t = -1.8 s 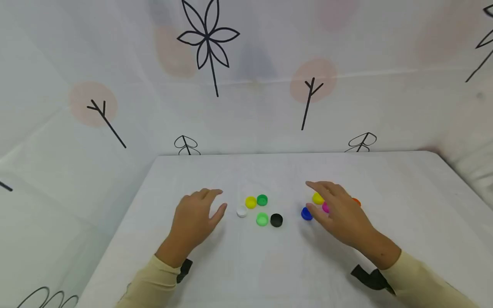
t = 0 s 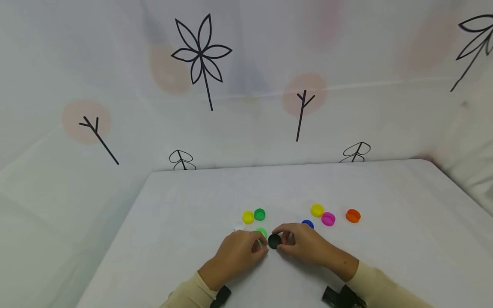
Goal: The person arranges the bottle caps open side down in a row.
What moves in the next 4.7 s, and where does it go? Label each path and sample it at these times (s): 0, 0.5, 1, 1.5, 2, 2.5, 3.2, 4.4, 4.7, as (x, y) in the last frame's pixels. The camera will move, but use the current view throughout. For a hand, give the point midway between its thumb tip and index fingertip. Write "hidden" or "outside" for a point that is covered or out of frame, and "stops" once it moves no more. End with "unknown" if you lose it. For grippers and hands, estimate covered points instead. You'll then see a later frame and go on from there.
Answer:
black bottle cap: (274, 241) (273, 246) (273, 246) (273, 245) (273, 240) (272, 239) (271, 238) (250, 245) (239, 247)
left hand: (274, 250) (273, 250) (274, 250) (274, 249) (275, 244) (275, 240) (277, 241) (257, 250) (245, 251)
right hand: (282, 244) (281, 247) (281, 247) (280, 247) (280, 243) (279, 242) (279, 236) (261, 249) (251, 252)

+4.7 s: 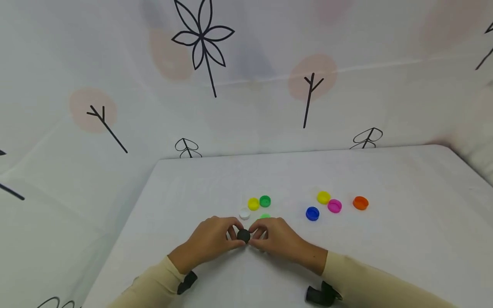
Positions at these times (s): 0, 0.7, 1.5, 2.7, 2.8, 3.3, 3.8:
light green bottle cap: (266, 217) (266, 217) (266, 217) (263, 221) (264, 221) (262, 225) (261, 227)
left hand: (249, 240) (242, 241) (244, 236) (268, 225) stops
right hand: (255, 240) (248, 242) (255, 240) (275, 222) (274, 223) (275, 228) (275, 229)

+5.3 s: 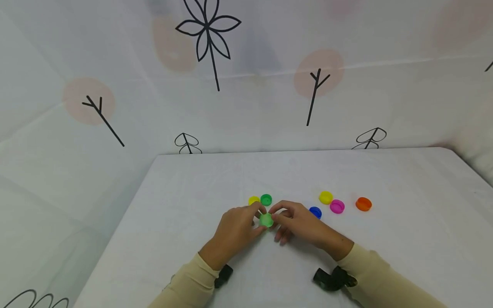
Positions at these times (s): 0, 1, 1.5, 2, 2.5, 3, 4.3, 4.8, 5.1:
light green bottle cap: (267, 220) (266, 217) (265, 217) (262, 219) (256, 226) (255, 231) (251, 238) stops
left hand: (272, 222) (272, 219) (270, 219) (268, 224) (262, 231) (260, 235) (255, 241) stops
right hand: (276, 216) (277, 217) (275, 220) (271, 222) (266, 231) (263, 234) (262, 240) stops

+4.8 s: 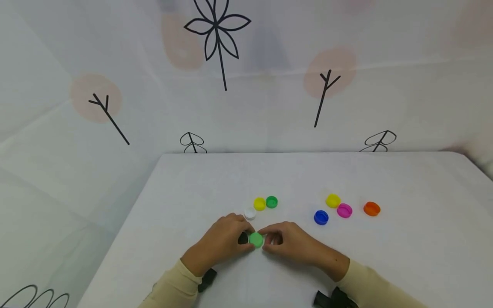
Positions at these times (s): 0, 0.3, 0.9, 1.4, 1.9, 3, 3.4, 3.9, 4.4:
left hand: (261, 242) (261, 242) (254, 216) (253, 214) (254, 216) (254, 218) (255, 217) (256, 213) (256, 210)
right hand: (268, 242) (268, 241) (267, 223) (260, 214) (260, 216) (260, 217) (260, 217) (261, 212) (262, 206)

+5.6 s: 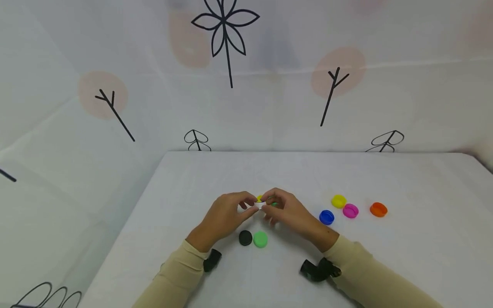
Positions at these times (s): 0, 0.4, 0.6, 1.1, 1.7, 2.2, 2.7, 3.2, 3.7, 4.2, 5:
white bottle cap with blue label: (260, 204) (260, 202) (261, 200) (270, 210) (270, 224) (271, 230) (275, 236) (276, 238) stops
left hand: (265, 207) (266, 208) (267, 206) (274, 215) (275, 230) (275, 235) (279, 240) (279, 242) stops
right hand: (268, 205) (267, 205) (267, 203) (276, 215) (279, 229) (278, 234) (282, 240) (283, 243) stops

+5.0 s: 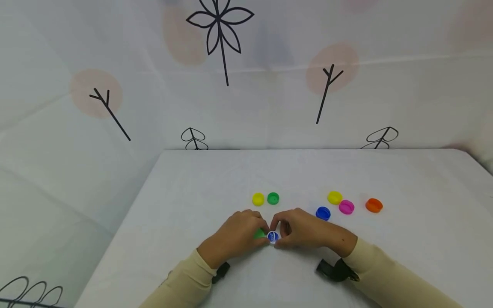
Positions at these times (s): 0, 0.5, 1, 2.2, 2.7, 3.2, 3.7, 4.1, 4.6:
left hand: (276, 240) (272, 228) (266, 195) (262, 198) (262, 202) (265, 200) (266, 197) stops
right hand: (281, 241) (280, 240) (280, 237) (269, 202) (269, 205) (270, 200) (271, 194) stops

